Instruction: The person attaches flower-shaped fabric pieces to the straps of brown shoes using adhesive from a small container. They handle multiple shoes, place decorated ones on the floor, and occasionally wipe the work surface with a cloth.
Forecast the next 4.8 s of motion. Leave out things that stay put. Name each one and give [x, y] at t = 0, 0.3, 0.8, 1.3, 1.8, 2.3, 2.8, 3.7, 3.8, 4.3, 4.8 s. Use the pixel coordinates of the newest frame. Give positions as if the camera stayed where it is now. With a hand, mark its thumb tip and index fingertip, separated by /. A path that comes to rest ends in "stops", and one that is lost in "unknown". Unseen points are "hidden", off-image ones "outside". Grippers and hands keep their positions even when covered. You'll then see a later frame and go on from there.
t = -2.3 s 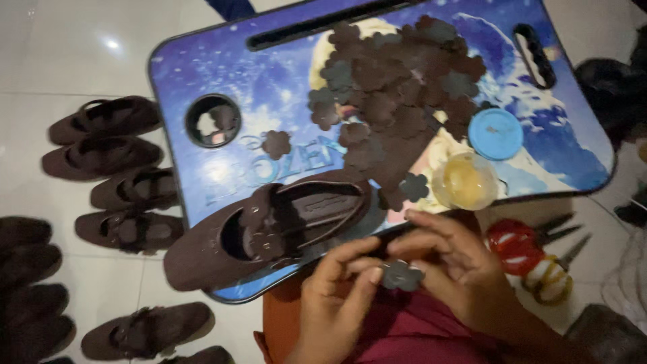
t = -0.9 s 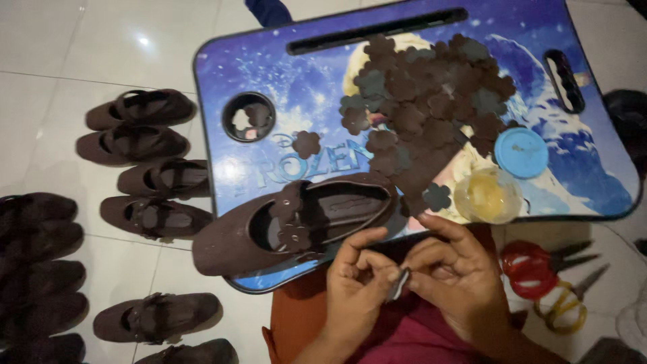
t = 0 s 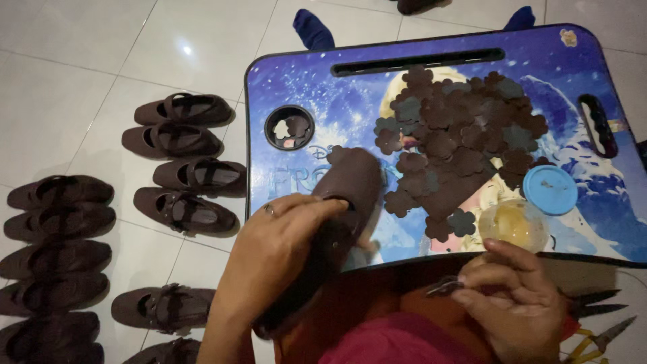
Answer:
brown strap shoe: [326, 235] [316, 225] [317, 211] [307, 202] [308, 198] [308, 199] [309, 198] [309, 198] [310, 198] [320, 206] [321, 218]
brown fabric flower with stud: [444, 288] [387, 279] [347, 258] [319, 246] [314, 235] [314, 233] [315, 234] [314, 233] [315, 232] [331, 241] [335, 226]
left hand: [309, 227]/[337, 201] [277, 230]/[271, 197] [318, 263]/[308, 249] [299, 251]/[290, 229] [311, 248]/[291, 235] [311, 241]/[293, 237] [313, 242]/[294, 234] [309, 237]/[293, 241] [309, 238]/[292, 244] [326, 246]/[308, 247] [344, 241]/[327, 255]
right hand: [460, 298]/[491, 243] [413, 286]/[422, 235] [368, 256]/[370, 213] [339, 244]/[345, 203] [334, 231]/[339, 193] [335, 233]/[340, 195] [333, 236]/[338, 197] [334, 237]/[337, 198] [333, 237]/[337, 197] [357, 248]/[359, 201] [383, 258]/[389, 220]

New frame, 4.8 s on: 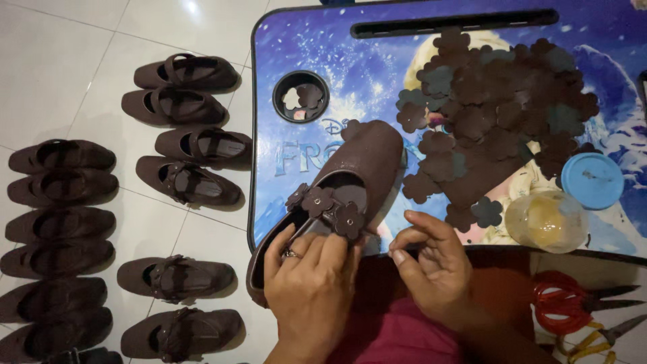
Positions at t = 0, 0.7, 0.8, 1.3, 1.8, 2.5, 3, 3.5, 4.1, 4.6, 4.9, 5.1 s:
brown fabric flower with stud: [349, 221] [351, 227] [353, 228] [338, 227] [337, 219] [330, 300] [352, 234] [433, 309] [448, 286] [443, 275] [446, 279] [457, 277]
left hand: [358, 239]/[338, 254] [361, 246]/[341, 258] [358, 246]/[340, 261] [356, 260]/[318, 227] [318, 207]/[324, 211] [315, 198]/[315, 219] [297, 199]/[305, 213] [415, 292]/[418, 277] [446, 288]/[442, 259] [441, 278]/[437, 253] [445, 280]/[441, 248] [451, 273]/[452, 242]
right hand: [398, 256]/[410, 215] [393, 258]/[404, 216] [398, 258]/[411, 216] [380, 244]/[397, 193] [343, 230]/[356, 177] [347, 294]/[349, 287] [371, 226]/[389, 157] [456, 317]/[459, 300] [543, 262]/[578, 229] [557, 265]/[590, 235] [554, 280]/[582, 256] [552, 291]/[578, 266]

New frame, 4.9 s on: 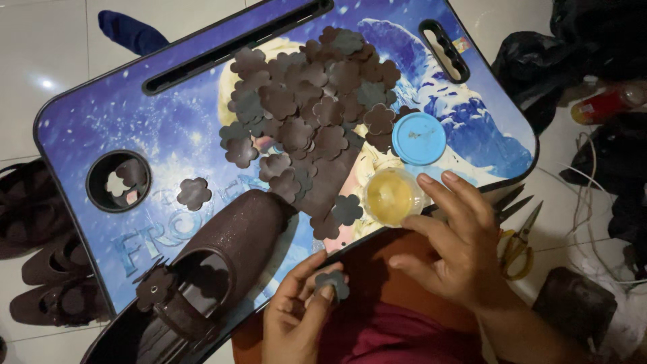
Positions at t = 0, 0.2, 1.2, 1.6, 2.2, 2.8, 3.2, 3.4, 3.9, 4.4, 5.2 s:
brown fabric flower with stud: [332, 286] [333, 285] [330, 289] [326, 291] [326, 323] [237, 339] [174, 337] [170, 333] [168, 333] [162, 334] [151, 324]
left hand: [328, 290]/[320, 256] [323, 286]/[321, 250] [321, 308]/[313, 250] [318, 311]/[306, 251] [310, 337]/[287, 262] outside [82, 361]/[88, 301] [93, 351]/[100, 294] [120, 347]/[91, 285] [159, 347]/[81, 288] [158, 337]/[75, 294]
right hand: [387, 261]/[408, 222] [390, 271]/[406, 234] [359, 297]/[336, 285] [351, 306]/[327, 290] [352, 304]/[336, 293] [264, 322]/[235, 267] [193, 323]/[171, 263] [188, 320]/[169, 258] [186, 319]/[166, 258] [182, 318]/[164, 257] [273, 275]/[342, 197]

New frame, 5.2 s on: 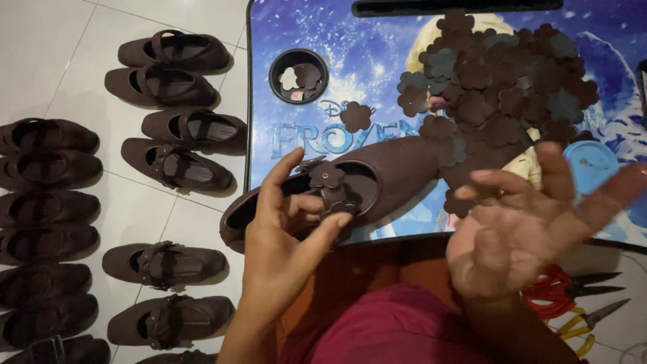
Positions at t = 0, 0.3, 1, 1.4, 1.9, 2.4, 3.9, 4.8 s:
brown strap shoe: [332, 192] [331, 195] [327, 195] [328, 196] [322, 196] [330, 202] [327, 178] [305, 191]
brown fabric flower with stud: [342, 205] [341, 211] [331, 203] [335, 209] [333, 220] [342, 218] hidden [332, 158]
left hand: [344, 218]/[295, 149] [343, 208]/[307, 146] [341, 213]/[281, 141] [325, 222]/[279, 156] [324, 221]/[286, 160] [251, 216]/[252, 186] [343, 184]/[354, 172] [302, 209]/[312, 191]
right hand: [486, 215]/[633, 174] [395, 233]/[460, 171] [394, 228]/[468, 170] [337, 232]/[374, 155] [347, 211]/[383, 139] [391, 233]/[453, 173] [424, 229]/[432, 190] [399, 226]/[468, 187]

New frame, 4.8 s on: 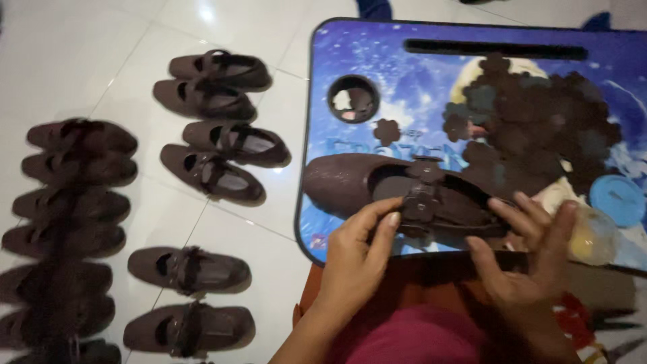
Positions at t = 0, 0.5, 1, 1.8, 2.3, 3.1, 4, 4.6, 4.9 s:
brown strap shoe: [409, 197] [412, 202] [254, 188] [186, 204] [191, 210] [203, 214] stops
round blue lid: [618, 202] [618, 202] [618, 202] [618, 202] [618, 202] [618, 202] [618, 202] [636, 196] outside
small clear glue container: [590, 237] [590, 237] [590, 237] [590, 237] [590, 237] [590, 237] [590, 237] [590, 237] [623, 228]
left hand: [393, 216]/[399, 201] [412, 205]/[414, 194] [182, 175]/[201, 183] [207, 216]/[191, 218] [235, 221]/[224, 223] [249, 206]/[253, 221] [449, 160]/[416, 111] [645, 258]/[643, 175] outside
right hand: [474, 241]/[572, 203] [467, 251]/[553, 213] [451, 193]/[424, 181] [408, 156]/[379, 160] [409, 153]/[382, 155] [428, 203]/[448, 168] outside outside outside

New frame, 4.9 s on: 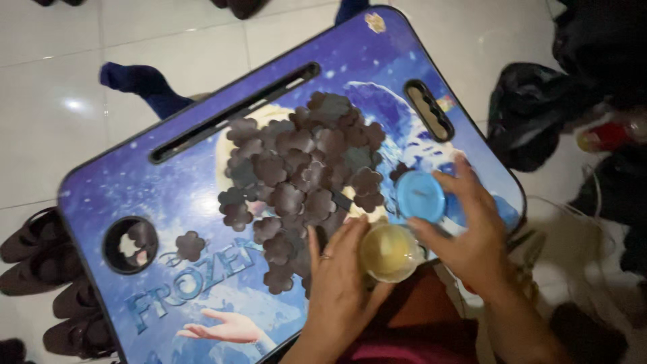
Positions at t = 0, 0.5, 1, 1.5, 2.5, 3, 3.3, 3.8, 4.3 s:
round blue lid: [420, 197] [391, 247] [391, 250] [393, 253] hidden hidden [426, 209] [427, 214] [426, 214]
small clear glue container: [390, 253] [393, 253] [394, 256] [393, 260] hidden hidden [420, 209] [419, 214] [417, 215]
dark brown fabric flower: [401, 174] [401, 174] [401, 174] [401, 174] [401, 174] [401, 174] [401, 174] [401, 174] [387, 180]
dark brown fabric flower: hidden [371, 203] [371, 203] [371, 203] hidden hidden [233, 281] [294, 279] [266, 256]
left hand: [393, 276]/[360, 220] [386, 276]/[365, 216] [385, 278]/[362, 222] [387, 281]/[367, 223] [364, 213]/[365, 199] [255, 267]/[241, 247] [226, 283]/[219, 274] [283, 287]/[282, 274] [262, 269]/[254, 251]
right hand: [412, 228]/[448, 164] [385, 275]/[407, 211] [381, 282]/[429, 202] [384, 283]/[430, 206] unknown

